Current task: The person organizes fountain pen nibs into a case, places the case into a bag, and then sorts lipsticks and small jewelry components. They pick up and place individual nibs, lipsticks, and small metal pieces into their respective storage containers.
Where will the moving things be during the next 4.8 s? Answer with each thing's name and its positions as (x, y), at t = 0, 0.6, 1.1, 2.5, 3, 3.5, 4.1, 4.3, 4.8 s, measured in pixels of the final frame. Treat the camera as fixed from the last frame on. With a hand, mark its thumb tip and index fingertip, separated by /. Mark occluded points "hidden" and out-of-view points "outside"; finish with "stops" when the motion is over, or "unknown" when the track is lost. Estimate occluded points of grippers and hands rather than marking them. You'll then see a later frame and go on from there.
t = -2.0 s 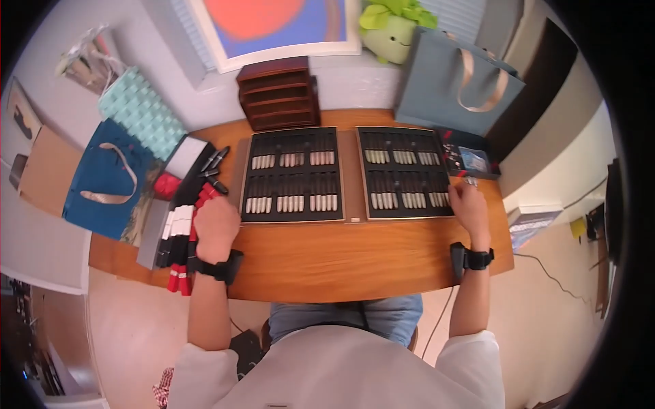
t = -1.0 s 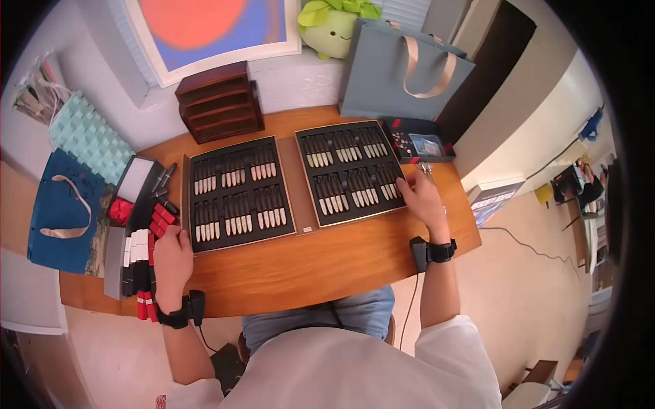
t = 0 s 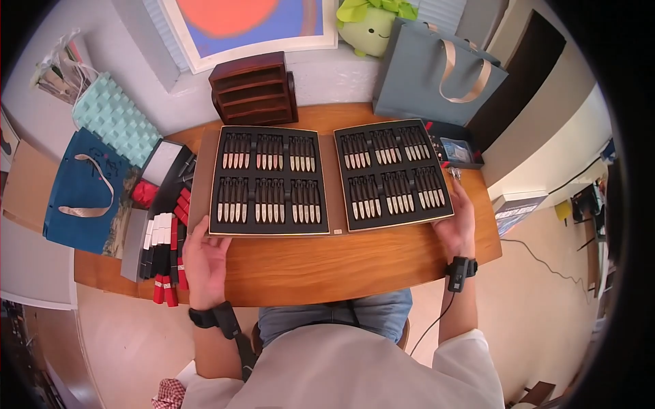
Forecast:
brown book-style pen nib case: (327, 179) (331, 175) (331, 179) (326, 130) (316, 143) (350, 151) (377, 179) (364, 182) (351, 187)
left hand: (202, 220)/(208, 211) (202, 207)/(221, 183) (203, 215)/(227, 189) (368, 193)/(358, 161) (327, 186)/(312, 129) (369, 210)/(348, 127) (349, 209)/(322, 162) (340, 212)/(313, 165) (327, 212)/(305, 166)
right hand: (454, 180)/(433, 178) (446, 185)/(429, 169) (442, 187)/(412, 171) (368, 168)/(356, 145) (342, 92)/(338, 75) (337, 93)/(349, 81) (405, 141)/(404, 129) (385, 147)/(404, 146) (373, 161)/(387, 150)

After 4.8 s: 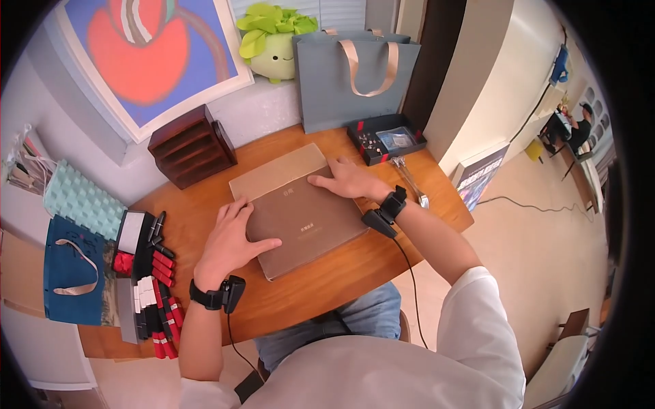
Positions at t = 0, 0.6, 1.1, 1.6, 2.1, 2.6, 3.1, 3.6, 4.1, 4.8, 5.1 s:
brown book-style pen nib case: (297, 210) (298, 209) (298, 209) (298, 215) (299, 210) (302, 213) (308, 220) (331, 231) (333, 230) (335, 225) (335, 220)
gray-blue gift bag with ribbon handles: (353, 82) (353, 82) (363, 74) (274, 80) (176, 195) (219, 194) (244, 196) (243, 209) (244, 218) stops
left hand: (276, 240)/(247, 205) (317, 29)/(299, 25) (344, 28)/(337, 19) (172, 19)/(164, 13) (113, 236)/(107, 234) (153, 217)/(150, 210) (175, 218)/(172, 212) (237, 273)/(232, 264) (283, 311)/(282, 303) (279, 281)/(283, 272) (293, 300)/(299, 291)
right hand: (310, 180)/(325, 163) (308, 187)/(329, 168) (308, 187)/(328, 168) (311, 189)/(330, 166) (308, 187)/(323, 171) (327, 196)/(356, 199) (339, 203)/(359, 209) (344, 182)/(362, 172) (335, 182)/(353, 181) (349, 194)/(352, 194) (357, 187)/(354, 180)

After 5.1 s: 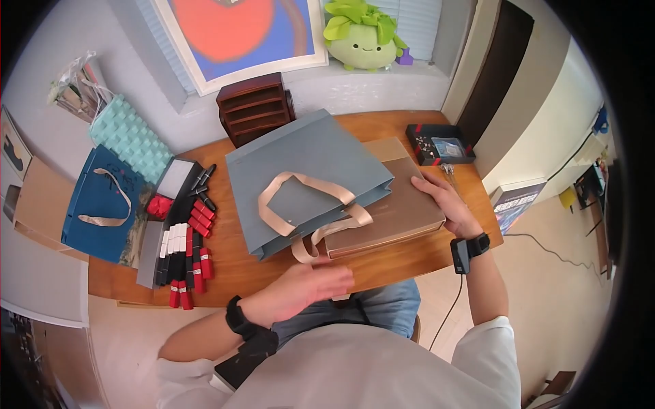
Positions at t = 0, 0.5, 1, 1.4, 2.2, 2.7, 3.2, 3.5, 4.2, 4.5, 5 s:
brown book-style pen nib case: (387, 204) (388, 203) (464, 184) (482, 203) (415, 195) (392, 181) (327, 138) hidden hidden hidden hidden
gray-blue gift bag with ribbon handles: (305, 182) (309, 169) (318, 171) (347, 160) (338, 164) (380, 184) (317, 135) (289, 129) (309, 115) (322, 124) (336, 93)
left hand: (338, 269)/(343, 263) (311, 208)/(307, 200) (306, 159)/(300, 157) (356, 143)/(344, 144) (388, 169)/(373, 173) (388, 153)/(372, 156) (287, 77)/(272, 88) (238, 66)/(257, 83) (256, 124)/(247, 110) (279, 139)/(266, 120) (288, 117)/(283, 99)
right hand: (415, 177)/(409, 173) (418, 180)/(411, 174) (515, 176)/(505, 167) (540, 196)/(526, 183) (455, 188)/(461, 164) (394, 209)/(392, 172) (422, 128)/(426, 82) (349, 104)/(354, 71) (371, 78)/(373, 78) (383, 99)/(385, 95) (396, 88)/(393, 78)

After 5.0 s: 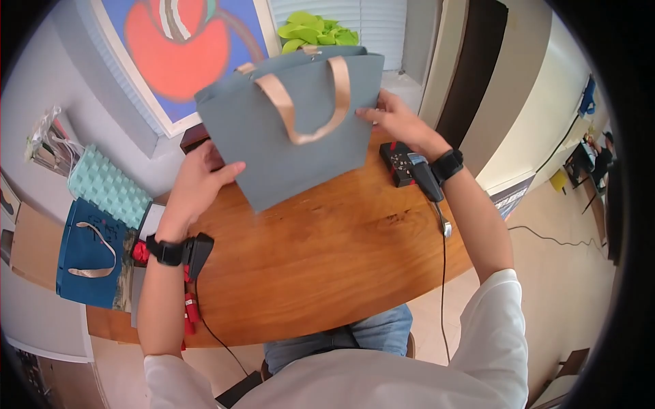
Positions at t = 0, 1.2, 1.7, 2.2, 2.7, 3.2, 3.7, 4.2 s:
gray-blue gift bag with ribbon handles: (295, 128) (350, 105) (361, 102) (385, 97) (385, 94) (372, 95) stops
left hand: (243, 165)/(239, 144) (308, 116)/(301, 117) (317, 118)/(314, 125) (351, 118)/(346, 110) (345, 107)/(341, 109) (331, 112)/(329, 115) (337, 146)/(328, 147) (317, 242)/(310, 227)
right hand: (358, 114)/(355, 101) (392, 93)/(400, 88) (395, 101)/(408, 102) (402, 114)/(426, 104) (356, 130)/(375, 106) (358, 136)/(368, 106) (362, 148)/(368, 125) (352, 222)/(356, 209)

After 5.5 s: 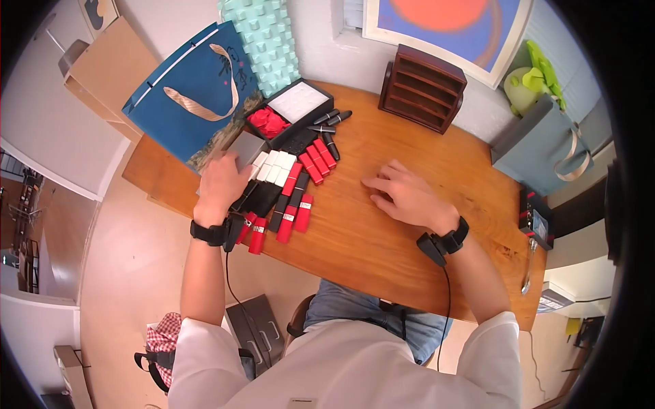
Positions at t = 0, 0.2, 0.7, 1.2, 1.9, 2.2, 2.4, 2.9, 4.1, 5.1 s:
red square lipstick: (324, 153) (324, 153) (324, 153) (324, 153) (342, 163) (358, 171) (361, 171) (382, 179) (402, 186) (433, 195)
red square lipstick: (317, 161) (317, 161) (317, 161) (317, 161) (334, 168) (349, 178) (353, 177) (374, 181) hidden (426, 194)
red square lipstick: (310, 168) (310, 168) (310, 168) (310, 168) (333, 179) (344, 185) (350, 180) (372, 186) hidden (446, 184)
bunch of red and black lipsticks: (276, 210) (276, 210) (276, 210) (276, 210) (276, 210) (276, 210) (276, 210) (276, 210) (365, 188) (394, 184)
left hand: (246, 167)/(235, 156) (241, 169)/(230, 155) (241, 170)/(227, 151) (269, 171)/(259, 154) (329, 188)/(336, 166) (345, 191)/(349, 161) (353, 198)/(355, 165) (361, 198)/(350, 161) (390, 222)/(382, 173) (422, 208)/(428, 177)
right hand: (378, 199)/(370, 186) (384, 204)/(375, 189) (387, 209)/(379, 193) (377, 204)/(368, 187) (354, 183)/(346, 169) (372, 191)/(362, 175) (378, 191)/(368, 171) (382, 202)/(379, 167) (394, 208)/(390, 177) (432, 216)/(433, 176)

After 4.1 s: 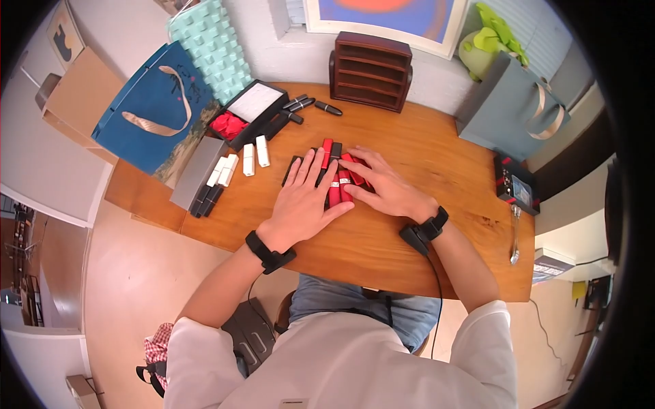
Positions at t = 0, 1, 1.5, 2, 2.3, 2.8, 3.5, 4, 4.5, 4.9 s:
red square lipstick: (358, 169) (394, 171) (408, 161) (402, 156) (405, 159) (408, 155) (406, 159) (383, 159) (368, 65) (347, 53)
red square lipstick: hidden (386, 156) (409, 150) stops
bunch of red and black lipsticks: (319, 176) (351, 165) (340, 167) stops
left hand: (348, 205)/(333, 158) (380, 187)/(383, 155) (385, 174)/(389, 144) (393, 155)/(399, 150) (390, 154)/(399, 152) (380, 140)/(397, 148) (395, 165)/(399, 151) (395, 167)/(384, 163) (372, 139)/(370, 140) (373, 145)/(372, 145)
right hand: (350, 192)/(343, 162) (393, 194)/(389, 154) (399, 182)/(403, 150) (408, 167)/(404, 157) (412, 165)/(408, 153) (414, 168)/(411, 152) (409, 173)/(408, 155) (391, 176)/(392, 151) (372, 74)/(371, 60) (353, 61)/(354, 51)

